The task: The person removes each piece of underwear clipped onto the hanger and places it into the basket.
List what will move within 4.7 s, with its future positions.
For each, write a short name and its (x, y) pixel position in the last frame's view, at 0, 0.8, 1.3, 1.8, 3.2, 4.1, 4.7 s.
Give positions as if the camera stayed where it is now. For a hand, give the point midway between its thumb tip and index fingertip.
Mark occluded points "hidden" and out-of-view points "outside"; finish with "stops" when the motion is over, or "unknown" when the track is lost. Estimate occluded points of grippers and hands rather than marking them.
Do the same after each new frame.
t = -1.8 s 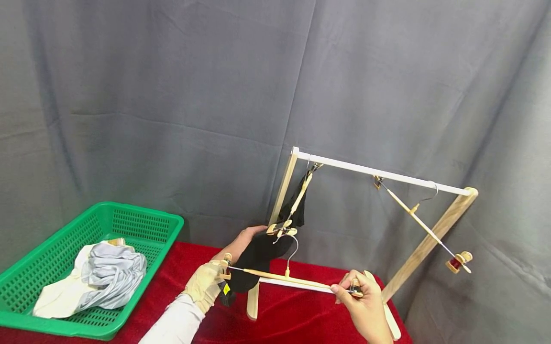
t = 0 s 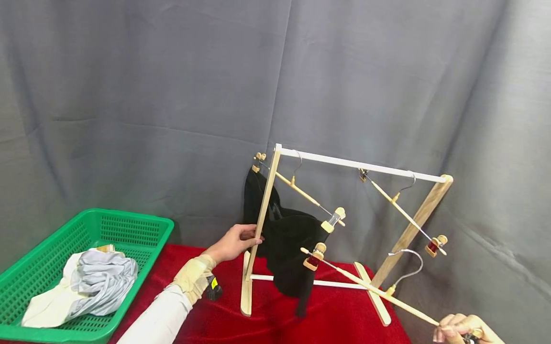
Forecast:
wooden clip hanger: hidden hidden (412, 231) (390, 202) (365, 196) (368, 200) (368, 200)

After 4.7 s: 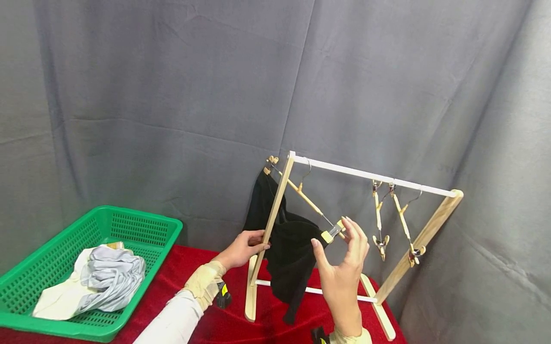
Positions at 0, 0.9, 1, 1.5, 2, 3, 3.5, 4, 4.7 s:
wooden clip hanger: (300, 191) (300, 190) (301, 189) (304, 192) (299, 192) (306, 188) (318, 193) (330, 214) (340, 240)
black underwear: (287, 241) (285, 236) (286, 236) (290, 238) (285, 237) (288, 236) (294, 238) (310, 260) (321, 283)
right hand: (326, 227) (336, 215) (339, 215) (342, 217) (330, 223) (333, 223) (342, 231) (355, 249) (374, 271)

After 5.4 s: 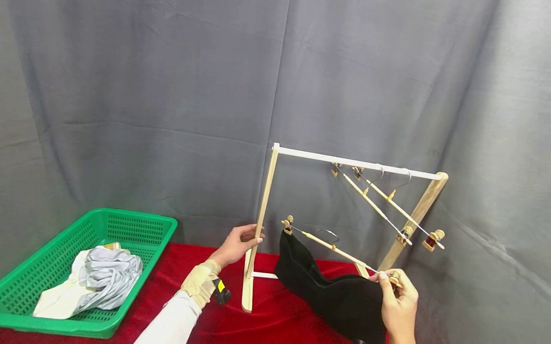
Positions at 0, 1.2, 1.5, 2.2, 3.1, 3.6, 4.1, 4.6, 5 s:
wooden clip hanger: (333, 248) (287, 264) (278, 263) (265, 263) (258, 261) (257, 261) (253, 267) stops
black underwear: (329, 294) (288, 311) (278, 309) (259, 311) (257, 317) stops
left hand: (264, 232) (235, 242) (225, 240) (215, 246) (205, 241) (206, 240) (212, 257) stops
right hand: (375, 268) (338, 265) (328, 264) (312, 260) (305, 261) stops

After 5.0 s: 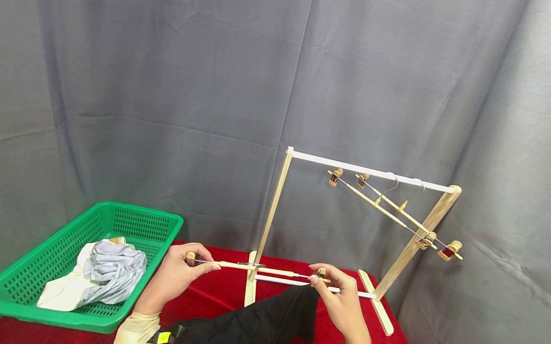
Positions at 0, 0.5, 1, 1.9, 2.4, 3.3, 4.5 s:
wooden clip hanger: (257, 269) (257, 268) (256, 268) (257, 270) (258, 270) (261, 275) (299, 257)
left hand: (221, 259) (222, 259) (222, 257) (223, 258) (224, 255) (227, 253) (254, 277)
right hand: (310, 267) (313, 267) (314, 268) (315, 270) (315, 270) (304, 283) (341, 276)

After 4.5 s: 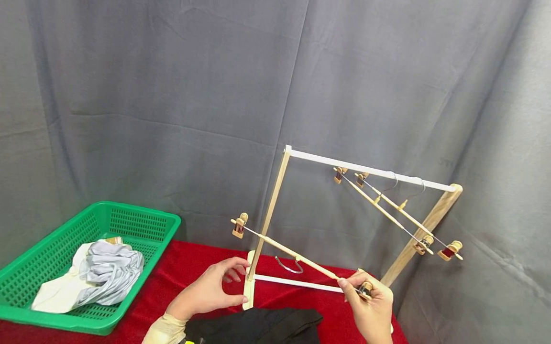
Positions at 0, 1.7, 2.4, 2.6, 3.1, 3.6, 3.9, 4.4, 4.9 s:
black underwear: (257, 327) hidden (251, 321) (246, 313) (226, 298) (211, 295) (205, 288) (185, 273) (156, 252)

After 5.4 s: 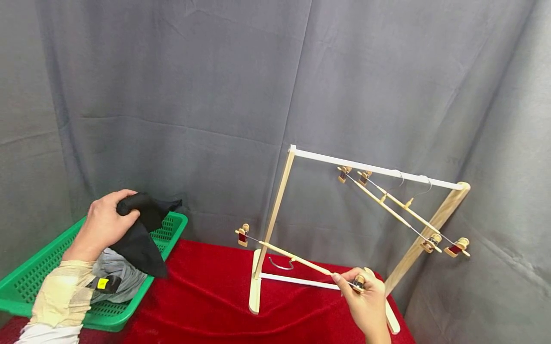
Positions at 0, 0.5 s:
black underwear: (139, 229) (129, 235)
left hand: (147, 202) (133, 205)

